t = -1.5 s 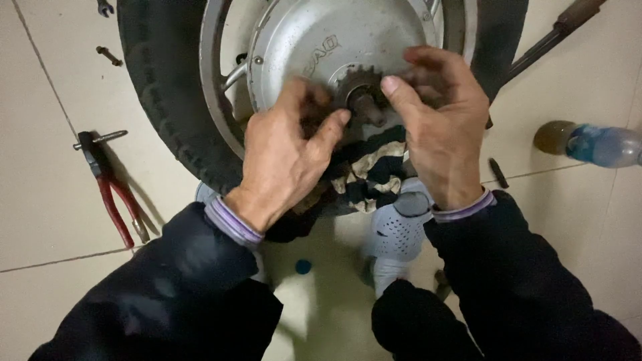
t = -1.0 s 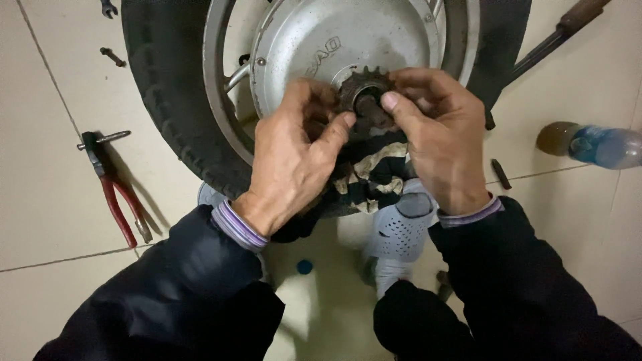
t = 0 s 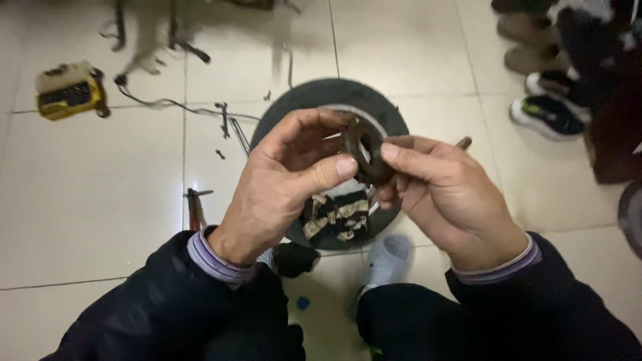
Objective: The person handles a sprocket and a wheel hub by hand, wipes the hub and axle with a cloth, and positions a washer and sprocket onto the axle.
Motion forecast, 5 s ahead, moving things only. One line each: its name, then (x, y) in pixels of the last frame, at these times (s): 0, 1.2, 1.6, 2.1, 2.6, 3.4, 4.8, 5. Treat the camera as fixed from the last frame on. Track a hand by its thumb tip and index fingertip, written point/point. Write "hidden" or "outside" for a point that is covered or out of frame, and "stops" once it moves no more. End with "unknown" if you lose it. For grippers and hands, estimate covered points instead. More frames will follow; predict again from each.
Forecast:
dark toothed sprocket: (367, 149) (425, 207) (410, 201) (409, 206) (406, 203) (397, 200) (390, 195) (387, 191)
left hand: (352, 168)/(348, 126) (426, 258)/(403, 149) (410, 242)/(390, 148) (413, 244)/(404, 169) (415, 241)/(402, 169) (407, 237)/(392, 167) (360, 189)/(390, 202) (362, 192)/(385, 196)
right hand: (383, 151)/(377, 151) (473, 190)/(418, 181) (458, 182)/(399, 182) (454, 186)/(408, 183) (454, 186)/(405, 181) (447, 179)/(385, 180) (366, 222)/(410, 173) (365, 227)/(418, 165)

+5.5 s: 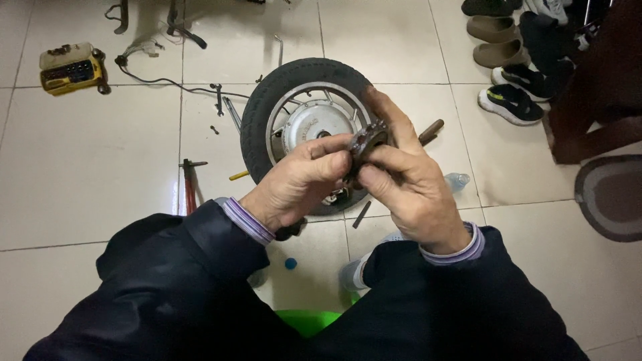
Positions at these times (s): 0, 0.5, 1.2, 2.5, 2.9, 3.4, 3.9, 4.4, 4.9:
dark toothed sprocket: (366, 146) (368, 148) (370, 147) (370, 143) (371, 149) (360, 143) (359, 145) (349, 149) (351, 163)
left hand: (348, 159)/(371, 149) (351, 166)/(372, 147) (360, 175)/(382, 131) (363, 175)/(374, 126) (352, 148)/(367, 166) (324, 119)/(363, 132) (329, 113)/(356, 132) (353, 135)/(349, 138) (362, 159)/(360, 153)
right hand: (361, 170)/(343, 164) (362, 172)/(348, 174) (369, 170)/(353, 165) (376, 171)/(361, 162) (365, 176)/(354, 168) (356, 183)/(383, 113) (347, 172)/(382, 121) (342, 174)/(369, 124) (348, 189)/(359, 136)

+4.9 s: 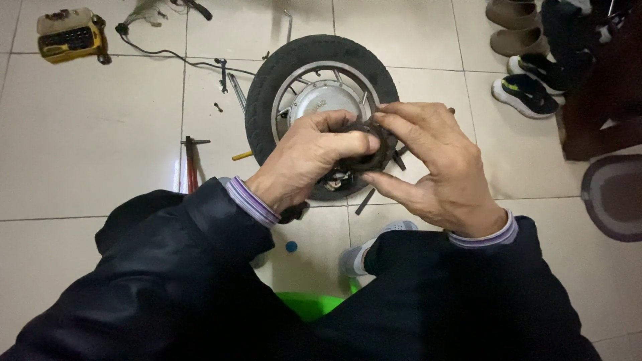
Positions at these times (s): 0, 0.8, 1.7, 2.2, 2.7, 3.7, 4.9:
dark toothed sprocket: (365, 146) (359, 134) (359, 134) (358, 133) (360, 133) (381, 121) (387, 120)
left hand: (377, 144)/(374, 136) (369, 123)/(361, 123) (373, 126)/(364, 123) (376, 124)/(368, 122) (371, 119)/(360, 121) (373, 110)/(388, 103) (372, 112)/(390, 102)
right hand: (360, 174)/(376, 117) (349, 159)/(385, 114) (357, 167)/(383, 110) (402, 131)/(401, 121) (371, 159)/(389, 115) (378, 148)/(409, 110) (382, 146)/(413, 110)

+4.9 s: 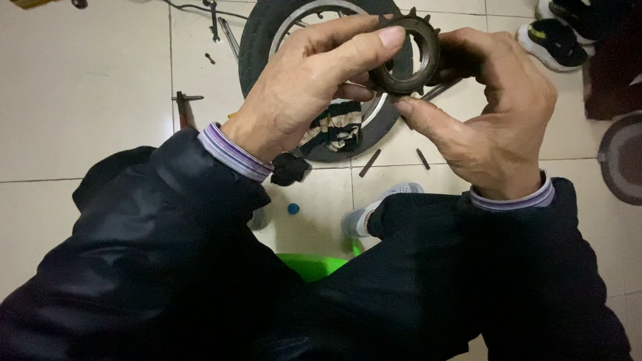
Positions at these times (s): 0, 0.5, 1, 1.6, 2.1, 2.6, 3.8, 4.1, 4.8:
dark toothed sprocket: (405, 55) (424, 69) (436, 118) (391, 146) (391, 148) hidden (379, 156) stops
black and beige patterned cloth: (333, 127) (333, 127) (333, 127) (333, 127) (333, 127) (333, 127) (336, 81) stops
left hand: (388, 41)/(410, 32) (393, 21)/outside (348, 73)/(340, 49) (337, 62)/(334, 62) (337, 65)/(334, 67) (329, 73)/(317, 76) (333, 66)/(331, 69) (338, 72)/(335, 70) (331, 73)/(330, 71)
right hand: (395, 94)/(437, 45) (404, 90)/(455, 47) (436, 127)/(447, 109) (388, 150)/(398, 142) (393, 152)/(393, 141) (369, 86)/(370, 85) (328, 121)/(331, 119) (360, 83)/(362, 77) (346, 73)/(345, 71)

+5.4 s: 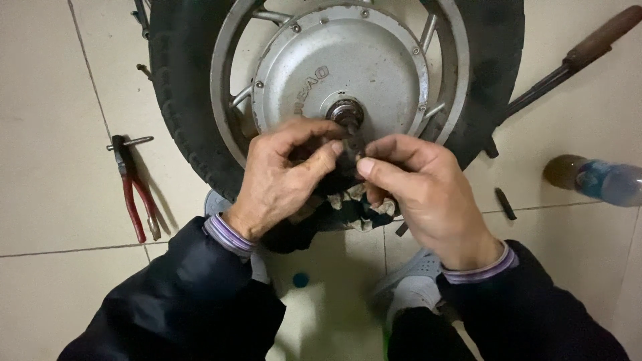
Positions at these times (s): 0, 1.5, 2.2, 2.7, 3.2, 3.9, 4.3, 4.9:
thin metal washer ring: (349, 156) (312, 167) (150, 165) (156, 186) (290, 156) (275, 149) (98, 91) (157, 76)
black and beige patterned cloth: (346, 203) (346, 203) (311, 193) (317, 197) (319, 202) (327, 199) (330, 201) (333, 195)
left hand: (339, 144)/(341, 132) (299, 175)/(300, 172) (140, 175)/(145, 169) (146, 195)/(148, 189) (267, 166)/(268, 148) (255, 148)/(250, 148) (65, 92)/(70, 95) (118, 73)/(105, 92)
right hand: (361, 166)/(360, 163) (359, 199)/(357, 187) (330, 217)/(336, 193) (345, 220)/(352, 211) (343, 224)/(352, 223) (346, 226)/(354, 225) (349, 229)/(361, 228) (352, 224)/(365, 219)

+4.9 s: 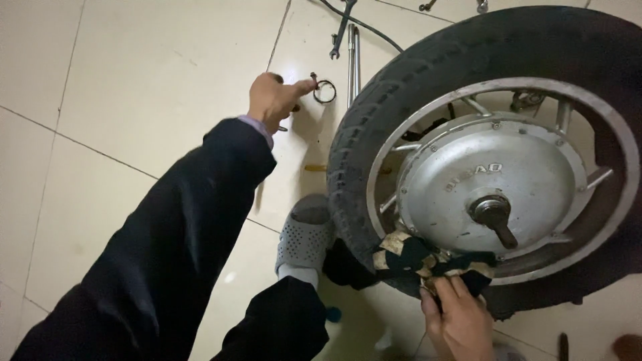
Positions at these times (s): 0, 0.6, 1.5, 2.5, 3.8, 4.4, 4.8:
black and beige patterned cloth: (429, 263) (436, 266) (472, 292) (454, 297) (414, 303) (433, 342) (433, 342)
small dark rag: (347, 268) hidden hidden hidden (346, 267) (385, 293) (465, 252)
left hand: (316, 81)/(288, 86) (408, 273)/(408, 218) (434, 285)/(430, 293) (433, 289)/(430, 272) (346, 264)/(339, 264) (391, 301)/(387, 299) (472, 258)/(462, 248)
right hand: (423, 294)/(433, 295) (431, 307)/(436, 273) (457, 301)/(448, 308) (415, 329)/(432, 343) (400, 337)/(402, 335) (407, 314)/(404, 286) (489, 260)/(495, 251)

